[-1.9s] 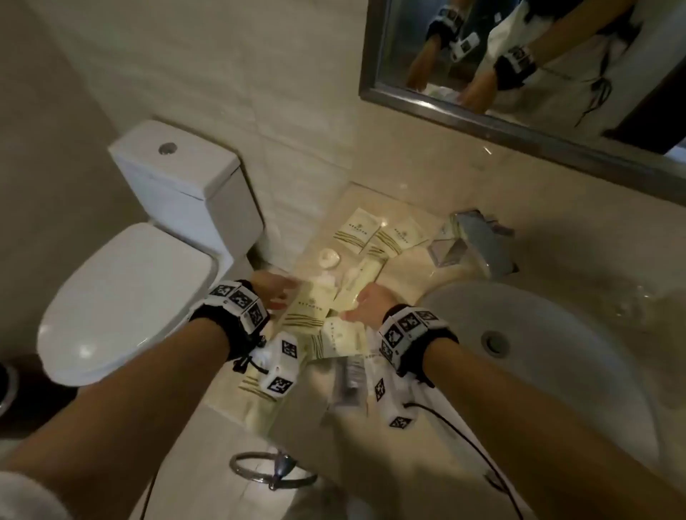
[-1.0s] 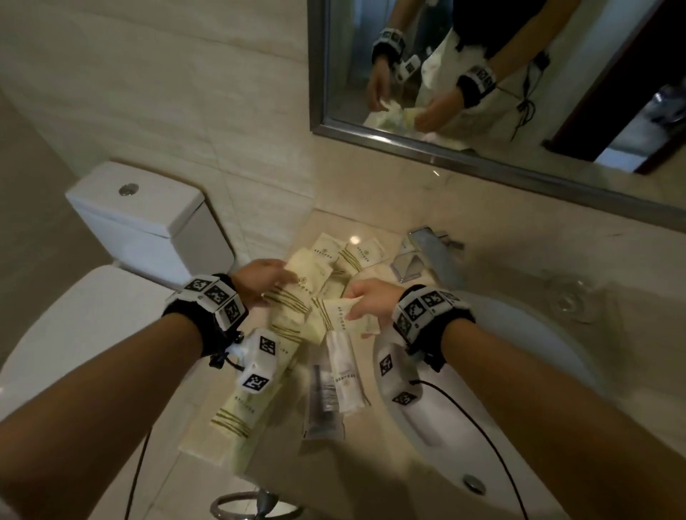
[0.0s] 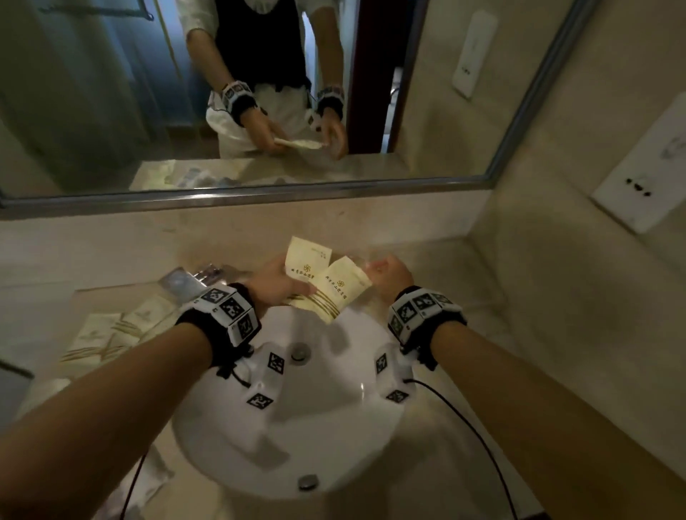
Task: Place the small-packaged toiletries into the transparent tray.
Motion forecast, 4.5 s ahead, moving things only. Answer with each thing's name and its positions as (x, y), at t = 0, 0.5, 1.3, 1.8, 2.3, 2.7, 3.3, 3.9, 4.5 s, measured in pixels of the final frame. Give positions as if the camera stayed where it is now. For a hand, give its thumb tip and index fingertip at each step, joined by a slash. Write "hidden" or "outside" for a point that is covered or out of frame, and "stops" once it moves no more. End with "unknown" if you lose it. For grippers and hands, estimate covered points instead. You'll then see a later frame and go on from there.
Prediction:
small cream striped sachet: (305, 264) (369, 274) (375, 275) (383, 280) (389, 277) (393, 268) (405, 273) (385, 280) (361, 288)
small cream striped sachet: (337, 287) (393, 293) (397, 295) (406, 300) (412, 301) (416, 294) (428, 302) (445, 336) (424, 328)
transparent plastic tray: (429, 273) (429, 273) (437, 288) (439, 294) (445, 311) (461, 334) stops
left hand: (315, 294)/(317, 268) (380, 300)/(376, 278) (386, 300)/(379, 282) (393, 306)/(390, 288) (398, 305)/(392, 289) (402, 299)/(400, 281) (409, 304)/(414, 282) (393, 298)/(394, 279) (371, 299)/(365, 285)
right hand: (367, 264)/(365, 271) (468, 295)/(443, 316) (481, 308)/(436, 305) (461, 318)/(445, 313) (452, 337)/(449, 340) (467, 363)/(470, 359) (459, 317)/(450, 335) (454, 339)/(451, 341) (430, 326)/(429, 333)

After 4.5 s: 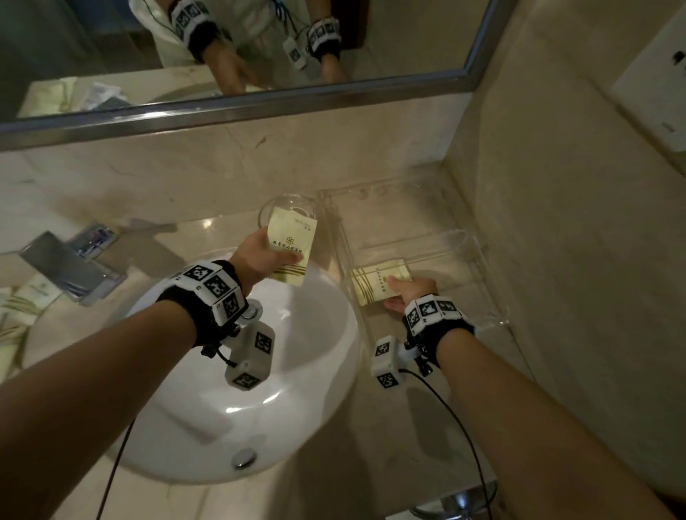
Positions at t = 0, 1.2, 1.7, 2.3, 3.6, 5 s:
small cream striped sachet: (290, 243) (481, 291) (458, 268) hidden hidden hidden
left hand: (301, 258)/(298, 238) (376, 256)/(373, 261) (356, 253)/(355, 257) (263, 215)/(260, 226) outside outside
right hand: (386, 280)/(386, 287) (483, 295)/(480, 294) (464, 273)/(459, 278) (396, 209)/(387, 212) (13, 311)/(4, 283) outside

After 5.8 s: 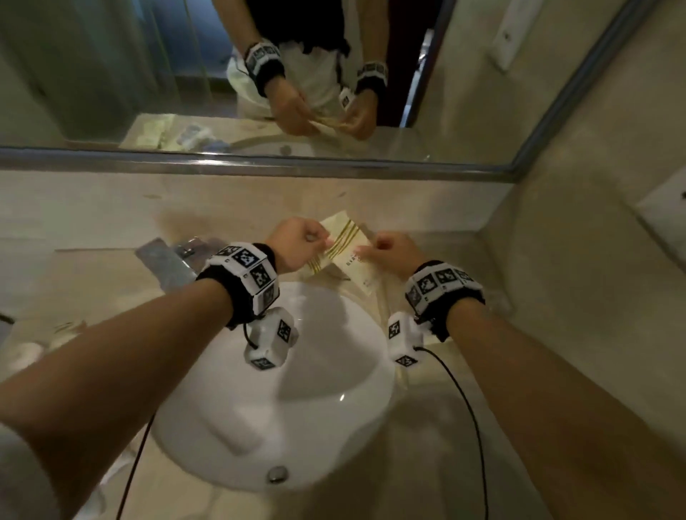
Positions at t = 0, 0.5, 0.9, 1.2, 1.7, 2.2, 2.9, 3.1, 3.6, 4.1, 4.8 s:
small cream striped sachet: (325, 238) (398, 270) (392, 275) (392, 269) (405, 281) (468, 307) (479, 327) (477, 325) hidden hidden hidden
small cream striped sachet: (355, 254) (430, 281) (447, 335) (431, 332) (426, 328) stops
left hand: (330, 240)/(328, 243) (406, 269)/(402, 271) (386, 283)/(385, 254) (385, 278)/(381, 263) (400, 284)/(395, 268) (459, 295)/(450, 297) (421, 277)/(421, 296) (415, 276)/(416, 295) (376, 249)/(381, 267) (59, 276)/(71, 286) outside
right hand: (353, 250)/(363, 258) (441, 303)/(447, 300) (464, 341)/(462, 338) (452, 337)/(452, 333) (465, 308)/(469, 331) (477, 321)/(477, 319) (492, 336)/(494, 343) (493, 331)/(494, 340) (459, 274)/(454, 283) (181, 256)/(178, 266) (15, 409)/(24, 408)

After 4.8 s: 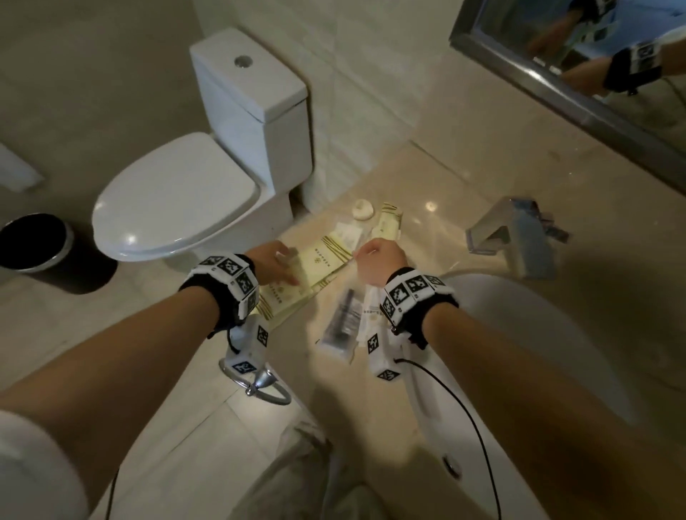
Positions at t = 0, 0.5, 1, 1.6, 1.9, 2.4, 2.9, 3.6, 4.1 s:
small cream striped sachet: (323, 257) (323, 257) (312, 257) (490, 204) outside outside outside outside outside
small cream striped sachet: (279, 292) (274, 301) (272, 279) (411, 212) (595, 261) outside outside outside outside
left hand: (301, 282)/(288, 257) (291, 295)/(289, 251) (290, 262)/(290, 258) (415, 193)/(420, 146) (598, 230)/(617, 227) outside outside outside outside
right hand: (358, 250)/(356, 252) (335, 258)/(347, 234) (326, 250)/(322, 236) (488, 208)/(506, 184) outside outside outside outside outside

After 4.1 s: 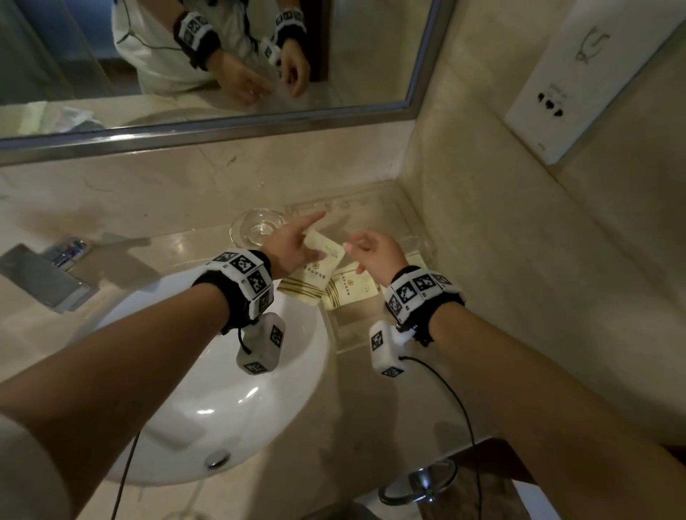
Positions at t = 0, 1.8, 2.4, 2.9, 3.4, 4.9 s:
small cream striped sachet: (312, 267) (400, 273) hidden hidden hidden hidden
long cream striped packet: outside outside outside outside outside (39, 261)
left hand: (324, 255)/(324, 212) (329, 254)/(330, 243) (184, 225)/(188, 214) outside outside outside
right hand: (345, 245)/(348, 241) (419, 271)/(424, 275) (234, 200)/(227, 207) outside outside (83, 226)/(83, 232)

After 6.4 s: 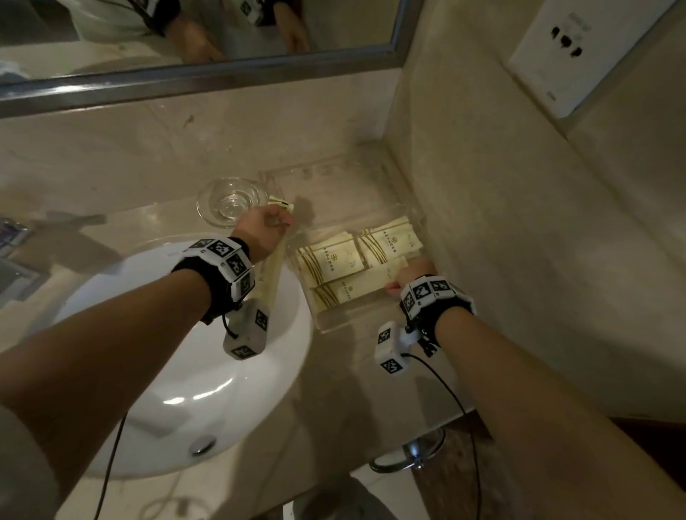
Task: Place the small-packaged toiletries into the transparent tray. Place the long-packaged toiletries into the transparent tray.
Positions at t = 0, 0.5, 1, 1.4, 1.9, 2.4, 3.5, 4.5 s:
long cream striped packet: (360, 284) (349, 294) (349, 294) (349, 294) (349, 294) hidden hidden hidden
long cream striped packet: (271, 263) (284, 245) (297, 225) (309, 242) (316, 242) (371, 278) (362, 287) hidden
left hand: (284, 225)/(294, 224) (280, 212)/(290, 181) (285, 183)/(275, 169) (269, 210)/(275, 189) (268, 204)/(275, 206) (289, 244)/(288, 249) (254, 228)/(255, 233) outside
right hand: (392, 275)/(401, 296) (367, 240)/(365, 250) (310, 264)/(311, 256) (316, 262)/(333, 250) (338, 267)/(338, 265) (401, 266)/(407, 260) (391, 238)/(395, 240) outside

